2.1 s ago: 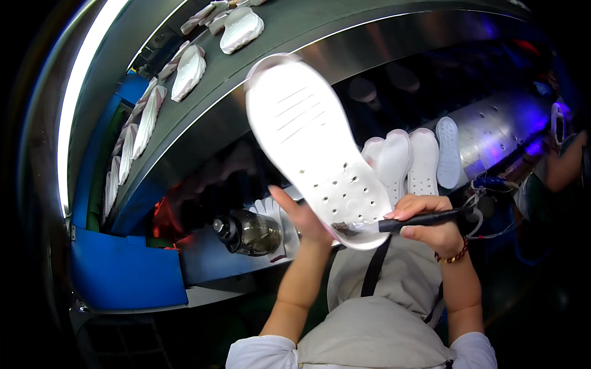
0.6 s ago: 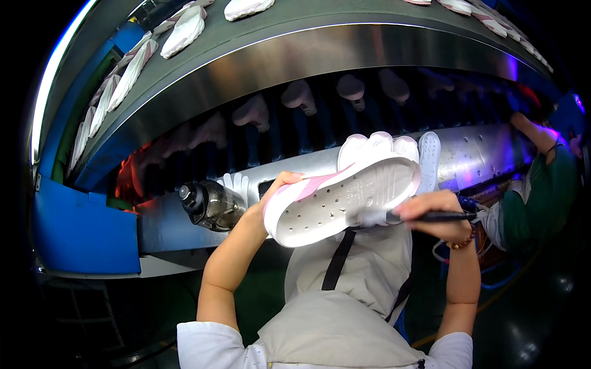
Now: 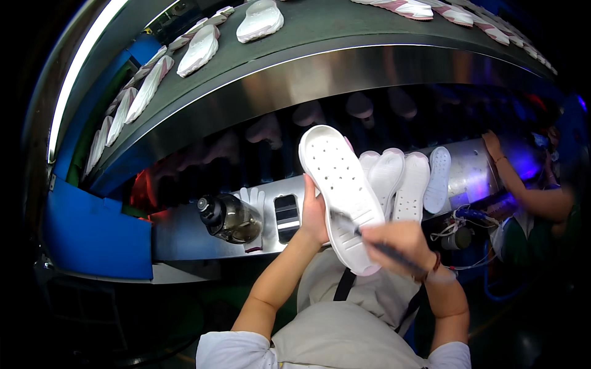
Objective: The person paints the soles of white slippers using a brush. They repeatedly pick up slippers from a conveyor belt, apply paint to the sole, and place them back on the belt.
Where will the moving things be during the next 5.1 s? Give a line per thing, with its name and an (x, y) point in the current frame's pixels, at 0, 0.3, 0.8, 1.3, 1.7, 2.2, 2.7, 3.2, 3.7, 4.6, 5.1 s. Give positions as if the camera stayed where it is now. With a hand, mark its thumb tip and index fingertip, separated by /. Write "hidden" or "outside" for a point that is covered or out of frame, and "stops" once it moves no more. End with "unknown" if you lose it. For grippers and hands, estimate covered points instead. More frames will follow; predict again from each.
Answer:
black-handled brush: (380, 245) (388, 230) (398, 231) (390, 242) (396, 238) (410, 232) (432, 213) (430, 178) (439, 203) (445, 210) (440, 204)
white and pink slipper sole: (342, 198) (339, 196) (320, 166) (338, 144) (388, 179) (376, 211) (361, 207) (364, 193) (377, 75) (343, 20) (343, 20)
white and pink slipper sole: (399, 7) (399, 7) (399, 7) (399, 7) (399, 7) (399, 7) (399, 7) (399, 7) (399, 7) (417, 36) (389, 205)
left hand: (303, 177)/(348, 169) (297, 171)/(339, 157) (261, 151)/(317, 127) (298, 189)/(334, 168) (345, 177)/(372, 180) (358, 189)/(366, 211) (334, 196)/(339, 207) (337, 187)/(360, 194) (323, 78)/(358, 71) (418, 35)/(407, 30) (352, 180)/(406, 194)
right hand: (372, 242)/(366, 234) (377, 238)/(374, 225) (398, 246)/(398, 234) (385, 255)/(384, 239) (388, 251)/(382, 242) (405, 243)/(398, 237) (424, 226)/(419, 217) (423, 181)/(419, 172) (450, 205)/(443, 199) (447, 213)/(449, 207) (443, 209)/(443, 196)

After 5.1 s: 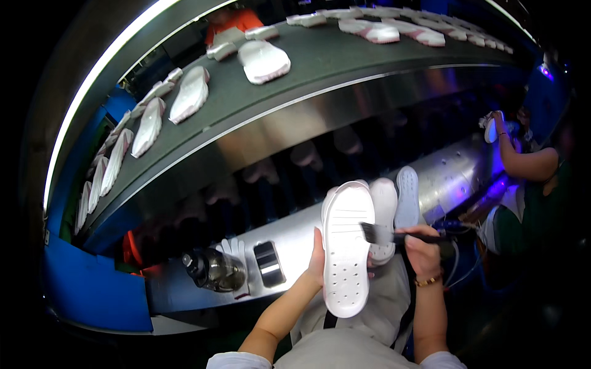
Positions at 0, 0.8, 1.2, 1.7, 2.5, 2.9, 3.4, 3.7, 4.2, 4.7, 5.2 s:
black-handled brush: (404, 238) (360, 278) (360, 268) (365, 272) (379, 265) (383, 273) (394, 255) (395, 248) (368, 232) (377, 273) (383, 254)
white and pink slipper sole: (348, 249) (302, 242) (316, 249) (291, 221) (298, 193) (360, 227) (351, 249) (340, 244) (335, 234) (317, 226) (305, 207)
left hand: (310, 228)/(367, 234) (270, 237)/(310, 222) (275, 241)/(317, 221) (251, 231)/(303, 202) (270, 227)/(316, 200) (314, 244)/(342, 237) (319, 234)/(341, 243) (295, 231)/(323, 235) (292, 214)/(332, 201) (274, 212)/(321, 190) (259, 199)/(303, 173)
right hand: (409, 242)/(407, 229) (349, 283)/(342, 274) (348, 270)/(341, 259) (360, 277)/(351, 268) (365, 280)/(358, 268) (381, 284)/(373, 278) (398, 269)/(390, 264) (397, 257)/(392, 250) (363, 241)/(360, 231) (361, 272)/(356, 263) (384, 265)/(380, 255)

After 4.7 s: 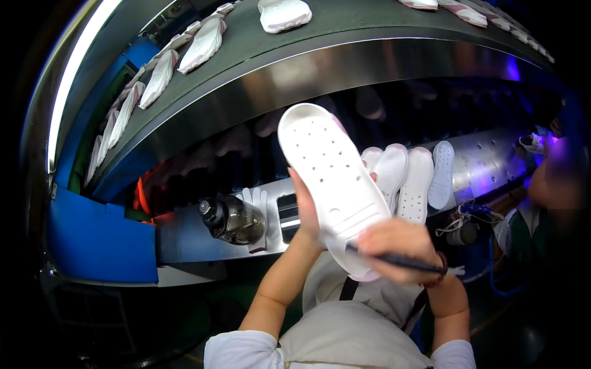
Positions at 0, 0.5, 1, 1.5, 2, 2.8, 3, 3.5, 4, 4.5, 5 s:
black-handled brush: (392, 259) (402, 236) (393, 237) (405, 222) (421, 248) (442, 221) (418, 198) (462, 202) (452, 202) (456, 208) (465, 208)
white and pink slipper sole: (336, 190) (324, 167) (358, 140) (378, 137) (391, 195) (368, 202) (384, 189) (401, 124) (346, 11) stops
white and pink slipper sole: (418, 4) (418, 4) (418, 4) (418, 4) (418, 4) (418, 4) (418, 4) (418, 4) (418, 4) outside (413, 188)
left hand: (289, 169)/(345, 150) (272, 154)/(327, 128) (303, 187)/(350, 167) (326, 169)/(363, 154) (369, 171)/(387, 188) (343, 190)/(357, 201) (351, 180)/(374, 187) (351, 117)/(379, 120) (440, 7)/outside (442, 27)/(429, 17) (363, 161)/(415, 171)
right hand: (376, 254)/(372, 243) (401, 248)/(400, 237) (395, 248)/(396, 233) (402, 245)/(398, 232) (413, 257)/(406, 251) (437, 232)/(429, 220) (424, 204)/(419, 192) (463, 211)/(459, 202) (457, 210)/(457, 198) (457, 212)/(458, 204) (472, 214)/(473, 202)

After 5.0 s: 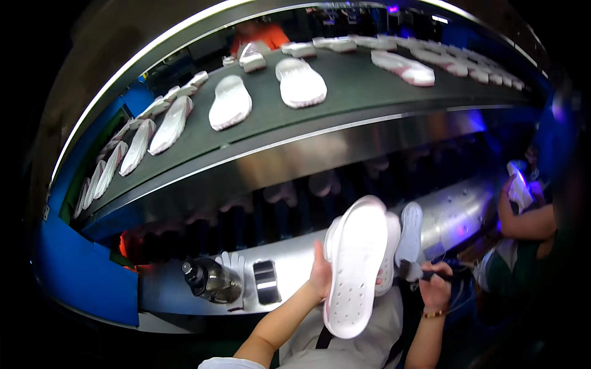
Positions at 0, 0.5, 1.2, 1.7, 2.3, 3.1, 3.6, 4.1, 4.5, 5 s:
black-handled brush: (423, 274) (362, 247) (352, 302) (363, 294) (358, 287) (381, 305) (393, 287) (400, 267) (383, 271) (378, 272)
white and pink slipper sole: (356, 268) (342, 276) (320, 273) (301, 245) (298, 224) (358, 255) (356, 277) (343, 263) (335, 256) (331, 254)
left hand: (314, 239)/(369, 244) (305, 261)/(342, 255) (281, 259)/(319, 244) (260, 246)/(306, 224) (263, 256)/(315, 222) (333, 255)/(348, 259) (330, 264)/(347, 276) (297, 253)/(321, 258) (294, 236)/(337, 230) (291, 236)/(334, 225)
right hand: (430, 279)/(432, 267) (354, 250)/(355, 244) (343, 299)/(340, 290) (357, 300)/(353, 289) (360, 299)/(359, 286) (376, 315)/(370, 310) (393, 299)/(386, 292) (397, 284)/(395, 275) (380, 279)/(378, 267) (372, 287)/(371, 278)

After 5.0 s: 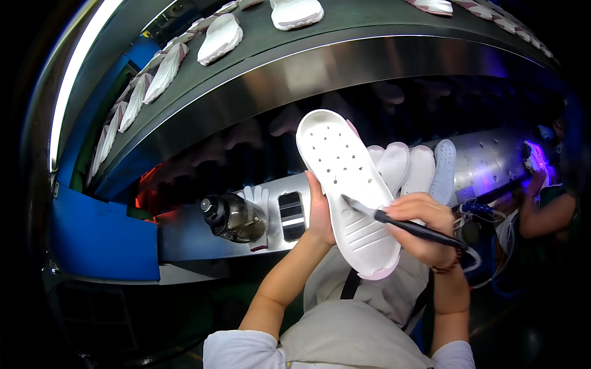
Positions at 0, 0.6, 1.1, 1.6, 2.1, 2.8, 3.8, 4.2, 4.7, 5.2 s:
black-handled brush: (401, 223) (407, 234) (387, 238) (415, 229) (422, 254) (442, 206) (452, 205) (455, 208) (465, 204) (438, 195)
white and pink slipper sole: (348, 194) (338, 158) (351, 140) (396, 171) (386, 213) (371, 203) (384, 33) (360, 7) stops
white and pink slipper sole: (430, 6) (430, 6) (430, 6) (430, 6) (430, 6) (430, 6) (430, 6) outside (459, 44) (405, 198)
left hand: (302, 172)/(353, 159) (279, 163)/(344, 143) (308, 181)/(345, 163) (355, 174)/(383, 172) (374, 190)/(383, 207) (350, 192)/(358, 201) (359, 28)/(390, 25) (438, 18)/outside (433, 68)/(418, 54) (364, 179)/(406, 187)
right hand: (392, 241)/(391, 231) (410, 244)/(411, 229) (384, 250)/(385, 237) (406, 251)/(400, 240) (415, 259)/(408, 254) (438, 217)/(434, 209) (459, 208)/(456, 200) (454, 215)/(457, 205) (467, 208)/(471, 201) (442, 199)/(441, 189)

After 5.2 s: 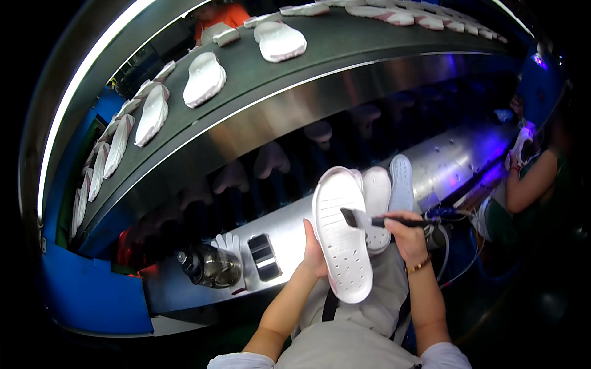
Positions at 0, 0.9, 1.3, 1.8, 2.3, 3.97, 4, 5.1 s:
black-handled brush: (383, 221) (357, 221) (357, 229) (368, 235) (371, 242) (399, 242) (389, 238) (360, 283)
white and pink slipper sole: (342, 234) (320, 239) (324, 232) (298, 210) (283, 199) (330, 235) (333, 235) (300, 214)
left hand: (306, 220)/(351, 218) (280, 229)/(319, 213) (280, 225)/(320, 205) (251, 220)/(296, 187) (238, 208)/(288, 173) (296, 224)/(325, 228) (296, 224)/(323, 229) (264, 208)/(310, 189)
right hand: (389, 224)/(386, 214) (350, 234)/(347, 226) (351, 246)/(346, 234) (363, 255)/(357, 246) (374, 256)/(369, 243) (393, 251)/(387, 248) (392, 252)/(386, 248) (353, 277)/(350, 272)

